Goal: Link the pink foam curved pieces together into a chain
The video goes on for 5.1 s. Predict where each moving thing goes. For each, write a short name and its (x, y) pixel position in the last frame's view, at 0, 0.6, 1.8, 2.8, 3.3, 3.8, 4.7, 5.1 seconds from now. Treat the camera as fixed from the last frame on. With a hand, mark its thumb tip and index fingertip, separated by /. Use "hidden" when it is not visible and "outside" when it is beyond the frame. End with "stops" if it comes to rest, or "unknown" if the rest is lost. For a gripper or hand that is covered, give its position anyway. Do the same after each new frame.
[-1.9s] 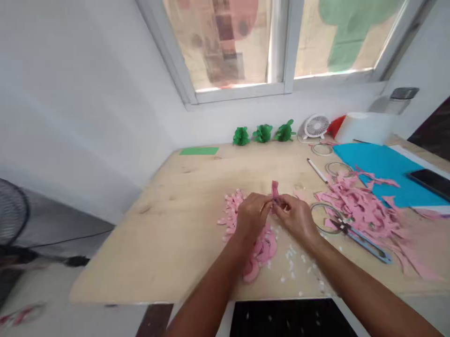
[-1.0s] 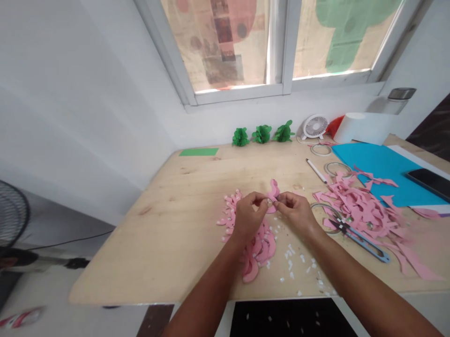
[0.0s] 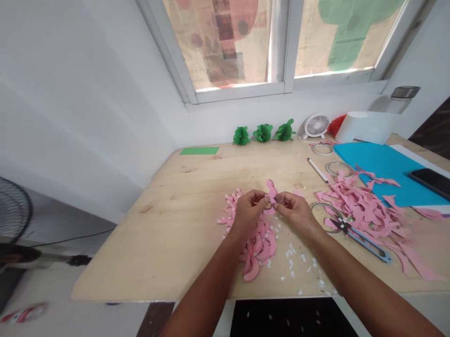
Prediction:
pink curved foam piece: (271, 194) (274, 197) (278, 189) (282, 187) (283, 185) (288, 187) (284, 188) (285, 189)
left hand: (271, 199)/(270, 198) (273, 203)/(271, 201) (272, 206)/(271, 202) (268, 200)/(269, 198) (270, 201)/(274, 194) (272, 203)/(277, 192) (269, 200)/(270, 197) (269, 201)/(271, 200)
right hand: (273, 205)/(277, 208) (276, 204)/(282, 209) (279, 198)/(279, 199) (274, 199)/(279, 206) (276, 197)/(277, 201) (276, 197)/(275, 198) (273, 199)/(272, 203) (275, 198)/(274, 204)

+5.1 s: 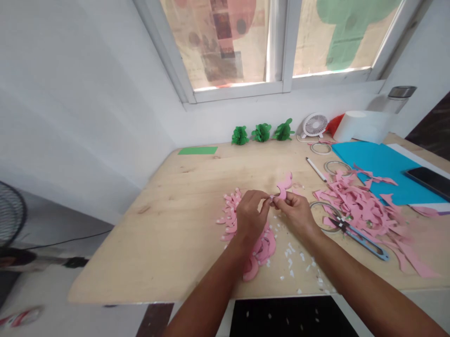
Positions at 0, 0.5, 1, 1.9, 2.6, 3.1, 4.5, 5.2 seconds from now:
right hand: (274, 198)/(273, 204) (274, 201)/(277, 209) (274, 203)/(280, 212) (275, 202)/(280, 212) (275, 202)/(279, 212) (275, 201)/(280, 211) (276, 202)/(277, 208) (273, 201)/(272, 206)

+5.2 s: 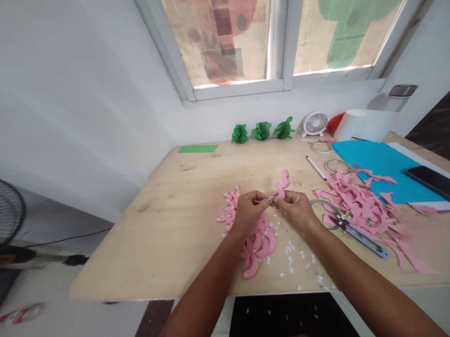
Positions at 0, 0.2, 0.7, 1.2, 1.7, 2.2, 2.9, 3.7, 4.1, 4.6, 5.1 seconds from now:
pink curved foam piece: (282, 185) (284, 184) (284, 184) (284, 184) (278, 188) (276, 188) (270, 198) (249, 188) (222, 229) (220, 231) (218, 231)
left hand: (270, 201)/(270, 204) (269, 204)/(270, 208) (270, 207)/(271, 214) (256, 191)/(260, 192) (268, 200)/(269, 201) (269, 201)/(269, 201) (266, 196)/(268, 199) (246, 188)/(243, 188) (218, 229)/(215, 226) (214, 233)/(211, 230) (213, 235)/(211, 232)
right hand: (273, 199)/(272, 204) (275, 197)/(274, 200) (275, 196)/(274, 201) (275, 197)/(274, 200) (269, 204)/(271, 208) (270, 203)/(271, 207) (267, 214)/(269, 220) (274, 203)/(268, 202) (277, 203)/(271, 202) stops

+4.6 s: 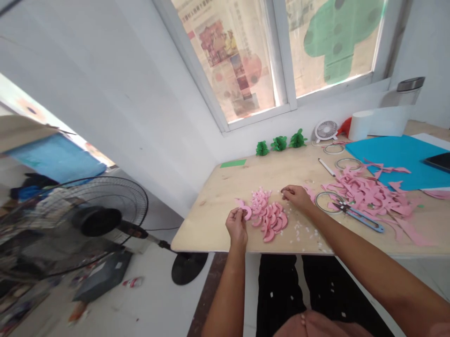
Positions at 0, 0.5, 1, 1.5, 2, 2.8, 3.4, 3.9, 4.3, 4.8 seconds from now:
right hand: (284, 194)/(281, 194) (285, 192)/(282, 193) (302, 172)/(298, 173) (326, 202)/(321, 200) (316, 219)/(311, 217) stops

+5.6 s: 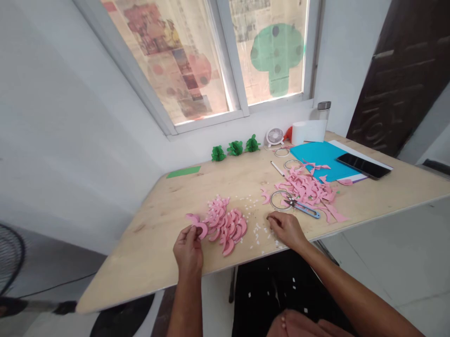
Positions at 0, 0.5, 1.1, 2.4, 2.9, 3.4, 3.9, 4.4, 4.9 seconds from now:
pink curved foam piece: (198, 224) (200, 217) (235, 186) (238, 189) (238, 190) (237, 191) stops
left hand: (197, 229)/(194, 228) (197, 220)/(196, 220) (233, 188)/(234, 189) (229, 209)/(232, 209) (220, 207)/(223, 208) (226, 209)/(227, 210) (222, 202)/(221, 203) (224, 202)/(226, 200) (221, 201)/(223, 198)
right hand: (272, 221)/(266, 221) (268, 215)/(264, 218) (236, 189)/(237, 193) (238, 190)/(239, 192) (238, 192)/(238, 192) (237, 193)/(237, 193) stops

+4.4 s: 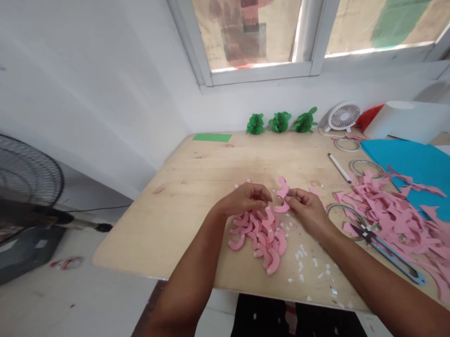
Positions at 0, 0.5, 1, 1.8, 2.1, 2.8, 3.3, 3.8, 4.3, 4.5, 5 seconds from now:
pink curved foam piece: (268, 214) (266, 214) (270, 204) (272, 207) (273, 201) (273, 199) (271, 218) (270, 205) (258, 191) (261, 188) (258, 187)
left hand: (269, 208)/(270, 202) (268, 207)/(268, 201) (269, 196)/(269, 186) (271, 201)/(272, 193) (270, 194)/(271, 186) (275, 190)/(273, 181) (275, 216)/(276, 211) (275, 197)/(272, 193) (257, 179)/(254, 173) (260, 179)/(256, 174) (256, 177)/(252, 171)
right hand: (284, 198)/(282, 200) (284, 198)/(280, 198) (283, 200)/(280, 204) (281, 202)/(280, 204) (280, 203)/(278, 204) (279, 205)/(279, 210) (287, 196)/(286, 199) (285, 197)/(285, 201) (284, 198)/(284, 203) (284, 198)/(284, 203) (287, 196)/(285, 199)

